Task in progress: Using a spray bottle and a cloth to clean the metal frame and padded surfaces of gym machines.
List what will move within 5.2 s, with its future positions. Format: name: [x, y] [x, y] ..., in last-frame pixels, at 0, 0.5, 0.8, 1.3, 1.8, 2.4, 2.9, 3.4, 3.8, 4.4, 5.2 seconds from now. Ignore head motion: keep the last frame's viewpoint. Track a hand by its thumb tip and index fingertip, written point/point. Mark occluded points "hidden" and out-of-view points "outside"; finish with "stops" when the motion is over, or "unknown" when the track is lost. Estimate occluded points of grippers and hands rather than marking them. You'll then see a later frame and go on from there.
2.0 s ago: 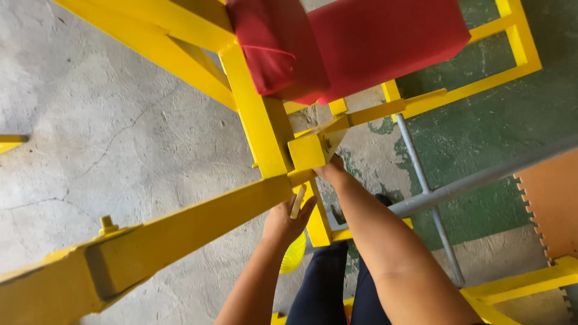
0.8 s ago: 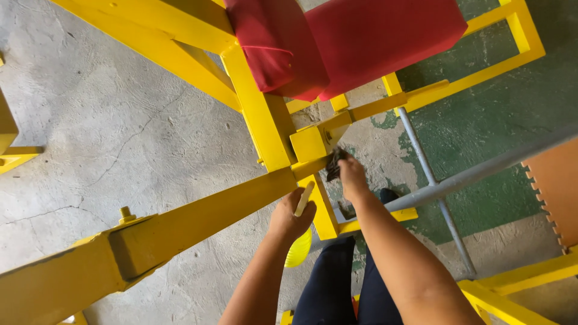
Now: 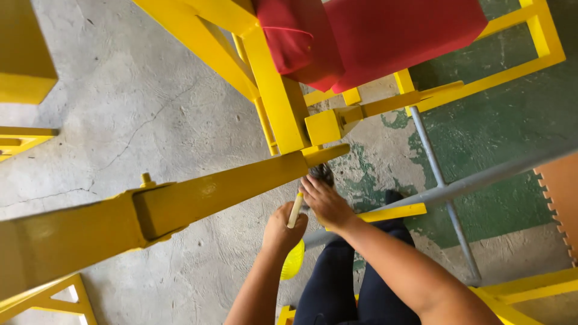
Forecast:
yellow spray bottle with white trigger: [292, 248] [253, 281] [205, 279] [197, 262] [198, 268] [152, 268] [78, 276] outside outside outside outside
dark striped cloth: [322, 176] [287, 243] [252, 217] [229, 174] [183, 164] [200, 170] [100, 133] [72, 111] [46, 92] [98, 150] [75, 137]
left hand: [301, 216]/[299, 212] [260, 245]/[256, 242] [209, 241]/[206, 236] [194, 223]/[192, 223] [194, 228]/[195, 228] [147, 226]/[145, 223] [61, 211]/[58, 209] outside outside outside outside
right hand: [311, 199]/[301, 187] [293, 263]/[283, 257] [261, 233]/[253, 225] [230, 196]/[211, 179] [176, 171]/[148, 155] [218, 152]/[214, 147] [97, 155]/[81, 112] outside [43, 133]/[7, 112] [100, 182]/[69, 159] [78, 172]/[45, 146]

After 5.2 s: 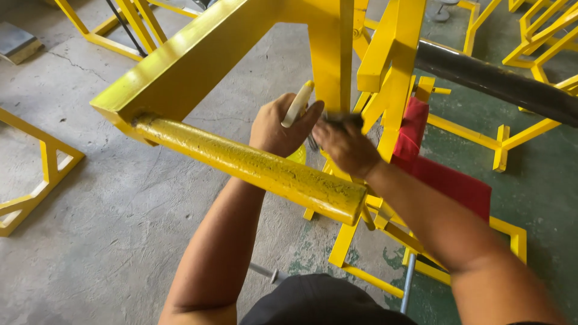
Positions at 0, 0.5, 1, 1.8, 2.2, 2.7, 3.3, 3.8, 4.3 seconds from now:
yellow spray bottle with white trigger: [294, 144] [305, 143] [304, 128] [301, 174] [306, 196] [287, 208] [275, 218] [299, 218] [330, 237]
dark striped cloth: [336, 126] [341, 110] [364, 87] [416, 34] [385, 118] [348, 133] [351, 140] [478, 156] outside
left hand: [321, 106]/[303, 116] [332, 102]/[315, 109] [327, 87]/[314, 91] [323, 124]/[308, 131] [332, 146]/[316, 149] [329, 168]/[319, 165] [326, 191]/[326, 176] [355, 197]/[349, 183] [398, 230]/[394, 216]
right hand: [327, 147]/[317, 130] [345, 121]/[353, 94] unknown

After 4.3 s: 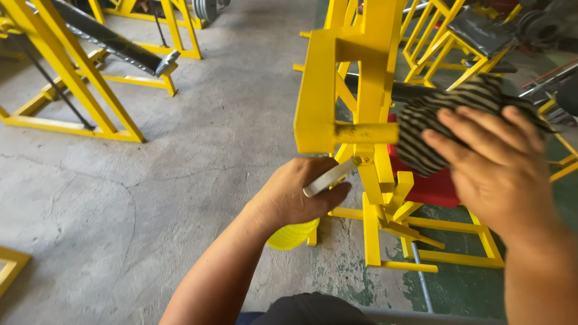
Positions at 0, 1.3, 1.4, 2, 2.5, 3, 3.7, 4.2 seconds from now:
yellow spray bottle with white trigger: [298, 220] [344, 152] [342, 150] [351, 145] [357, 136] [360, 139] [403, 226] [368, 215]
dark striped cloth: [447, 119] [444, 120] [446, 135] [469, 132] [562, 240] [529, 141] outside outside
left hand: [347, 190]/[340, 184] [398, 130]/[405, 117] [396, 128]/[403, 117] [414, 126]/[419, 118] [426, 131]/[441, 123] [426, 117]/[431, 115] [513, 258]/[526, 239] [459, 236]/[458, 215]
right hand: [448, 149]/[422, 136] [411, 151]/[432, 115] [423, 167]/[441, 124] [464, 152]/[474, 114] [530, 272]/[572, 213] [471, 166]/[518, 122] unknown

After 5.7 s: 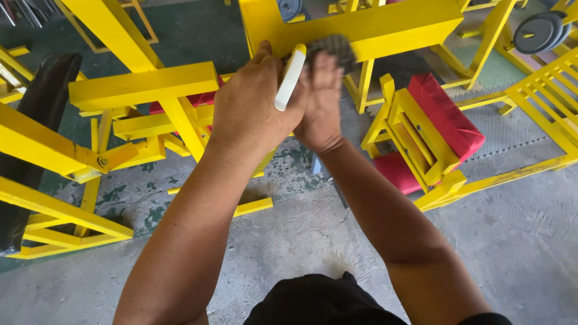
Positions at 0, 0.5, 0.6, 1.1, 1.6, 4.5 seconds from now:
yellow spray bottle with white trigger: [271, 135] [289, 133] [296, 132] [284, 137] [237, 138] [136, 140]
dark striped cloth: [330, 56] [432, 27] [358, 47] [439, 17] [297, 46] [299, 72]
left hand: [292, 86]/[278, 71] [314, 88]/[298, 80] [312, 89]/[295, 82] [300, 89]/[289, 80] [239, 83]/[244, 69] [154, 82]/[159, 81]
right hand: [306, 97]/[314, 63] [394, 46]/[424, 11] [341, 73]/[352, 29] [421, 46]/outside [277, 83]/[272, 31] [318, 65]/[304, 49]

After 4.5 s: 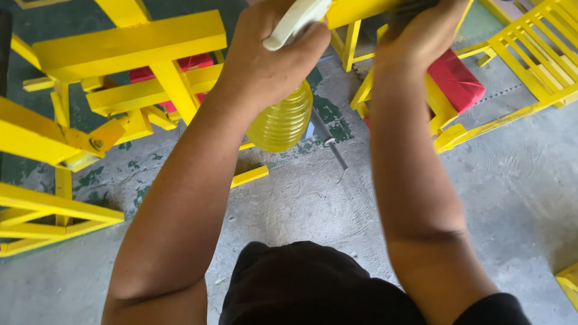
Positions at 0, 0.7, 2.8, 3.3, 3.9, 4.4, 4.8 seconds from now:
yellow spray bottle with white trigger: [282, 99] [227, 69] outside outside outside outside outside
dark striped cloth: [414, 11] outside hidden outside outside outside outside
left hand: [318, 26]/[314, 25] [262, 0]/[268, 2] outside outside outside outside outside
right hand: [445, 2]/outside outside unknown

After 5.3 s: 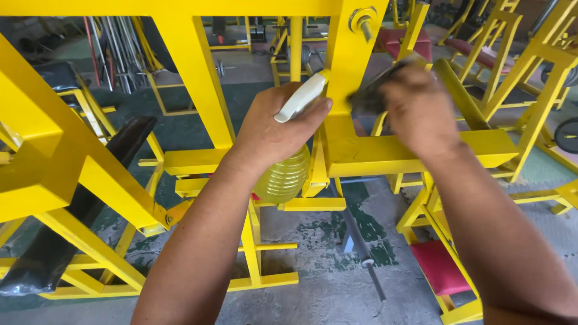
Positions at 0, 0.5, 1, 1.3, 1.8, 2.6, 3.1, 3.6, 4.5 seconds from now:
yellow spray bottle with white trigger: [284, 158] [291, 125] [273, 132] [277, 137] [260, 207] [236, 214] [225, 215] [217, 209] [226, 187]
dark striped cloth: [379, 88] [362, 66] [346, 46] [359, 47] [326, 177] [298, 150] [250, 154] [220, 140] [281, 93]
left hand: [329, 105]/[318, 102] [337, 59]/[323, 57] [312, 78]/[302, 74] [317, 84]/[308, 85] [280, 166]/[278, 165] [255, 179]/[254, 183] [240, 182]/[238, 178] [226, 180]/[225, 169] [240, 155]/[239, 149]

